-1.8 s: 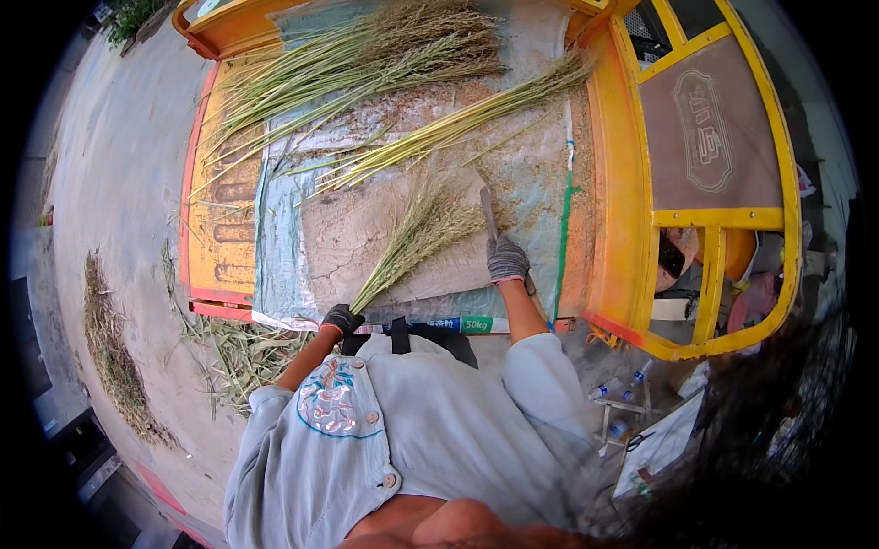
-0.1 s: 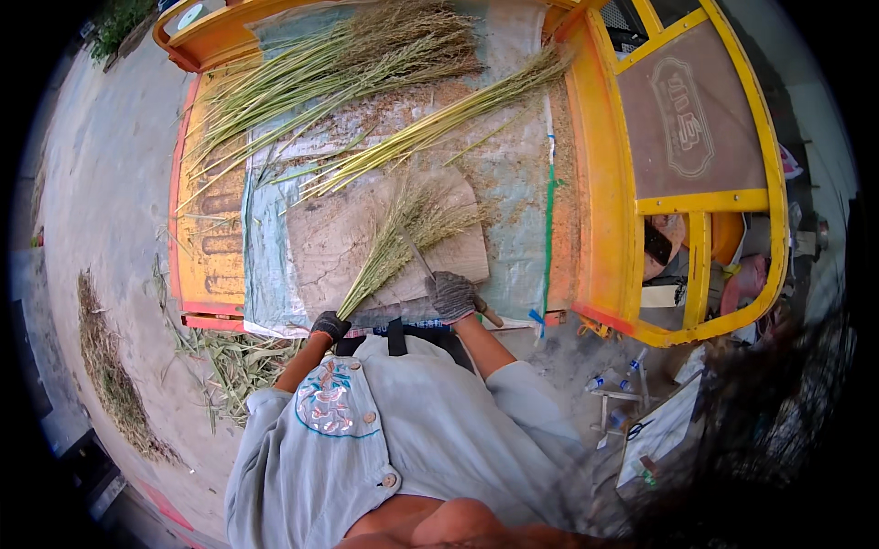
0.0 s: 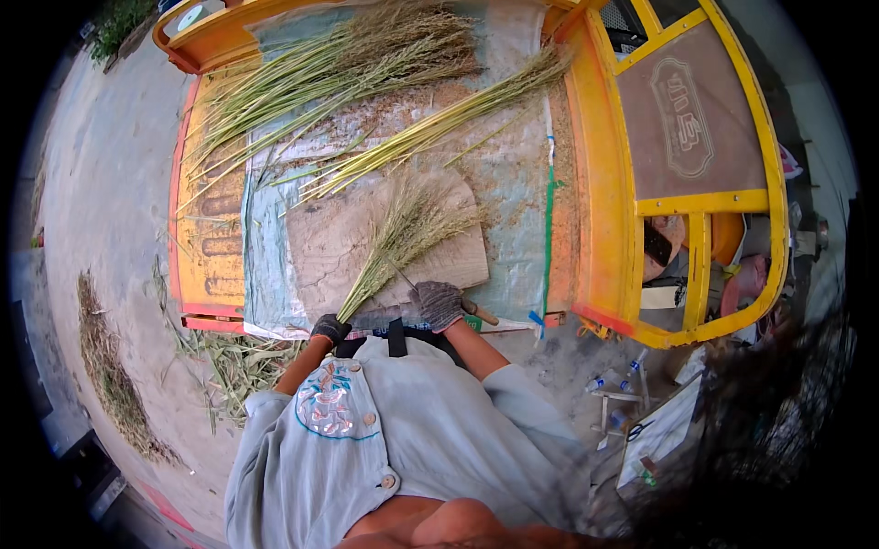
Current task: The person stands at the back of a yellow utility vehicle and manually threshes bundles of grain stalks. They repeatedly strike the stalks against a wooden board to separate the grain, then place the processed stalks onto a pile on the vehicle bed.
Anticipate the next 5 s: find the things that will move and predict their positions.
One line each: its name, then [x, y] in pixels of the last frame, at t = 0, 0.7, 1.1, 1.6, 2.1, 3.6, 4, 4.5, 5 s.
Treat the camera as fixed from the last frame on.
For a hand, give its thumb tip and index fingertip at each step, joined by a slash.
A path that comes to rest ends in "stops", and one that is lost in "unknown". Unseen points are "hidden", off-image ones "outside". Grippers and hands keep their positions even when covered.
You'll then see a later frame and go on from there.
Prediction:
small bundle of green grain stalks: [383, 262] [371, 286] [360, 252] [403, 237] [397, 250] [417, 253] [422, 253] [419, 256] [419, 263]
cleaver with wooden handle: [422, 292] [469, 252] [473, 239] [477, 272] stops
left hand: [350, 326]/[342, 325] [332, 364]/[323, 363] [347, 344]/[335, 340] [368, 313]/[373, 318] [360, 304]/[363, 304] [368, 311]/[367, 320] [374, 310]/[369, 317] [380, 311]/[384, 315] [375, 325]/[374, 321]
right hand: [417, 291]/[427, 290] [462, 251]/[471, 255] [459, 241]/[471, 243] [388, 275]/[389, 274] [394, 279]/[386, 278] [395, 276]/[390, 274] [392, 280]/[390, 281] [387, 290]/[384, 289] [401, 270]/[398, 269]

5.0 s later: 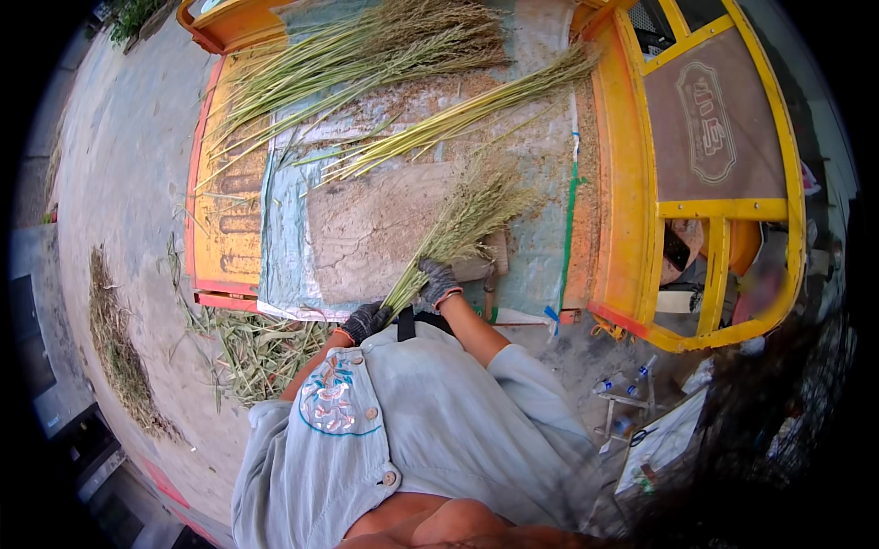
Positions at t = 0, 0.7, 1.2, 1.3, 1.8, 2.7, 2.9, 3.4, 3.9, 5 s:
small bundle of green grain stalks: [437, 250] [411, 247] [396, 256] [396, 255] [396, 254] [395, 251] [394, 251] [392, 253] [392, 256] [390, 262]
cleaver with wooden handle: [496, 264] [488, 252] [501, 242] [467, 247] [478, 228] [512, 234] [463, 254] [459, 256] [469, 262] [472, 247]
left hand: [390, 310]/[389, 307] [373, 312]/[361, 308] [347, 304]/[345, 303] [342, 302]/[342, 301] [336, 294]/[336, 291] [332, 296]/[333, 294] [333, 298]/[333, 296] [335, 299]/[335, 297] [344, 305]/[340, 303] [345, 321]/[338, 327]
right hand: [418, 256]/[415, 255] [469, 255]/[489, 250] [488, 245]/[504, 242] [457, 264]/[470, 261] [466, 246]/[476, 249] [499, 235]/[509, 243] [457, 264]/[469, 264] [453, 268]/[463, 269] [461, 272]/[471, 272] [477, 256]/[490, 263]

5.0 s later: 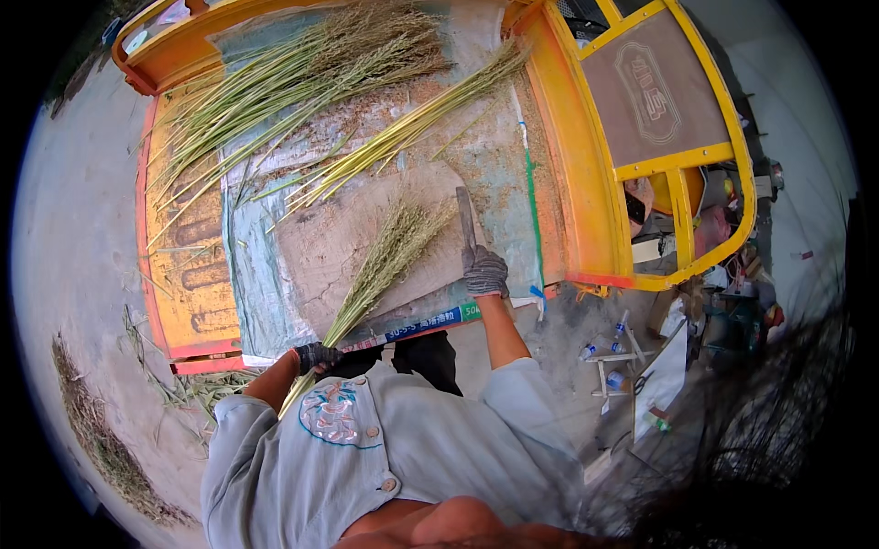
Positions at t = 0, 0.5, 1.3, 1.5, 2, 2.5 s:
small bundle of green grain stalks: [371, 281] [374, 282] [386, 277] [374, 275] [379, 266] [387, 261]
cleaver with wooden handle: [470, 242] [458, 233] [413, 305] [424, 301] [425, 310] [433, 307]
left hand: [340, 353]/[335, 361] [345, 366]/[347, 373] [354, 345]/[354, 352] [351, 342]/[349, 341] [344, 325]/[338, 320] [359, 336]/[346, 329]
right hand: [461, 254]/[473, 258] [453, 240]/[463, 242] [408, 311]/[416, 306] [422, 310]/[432, 311] [427, 321]/[435, 322] [429, 320]/[438, 323]

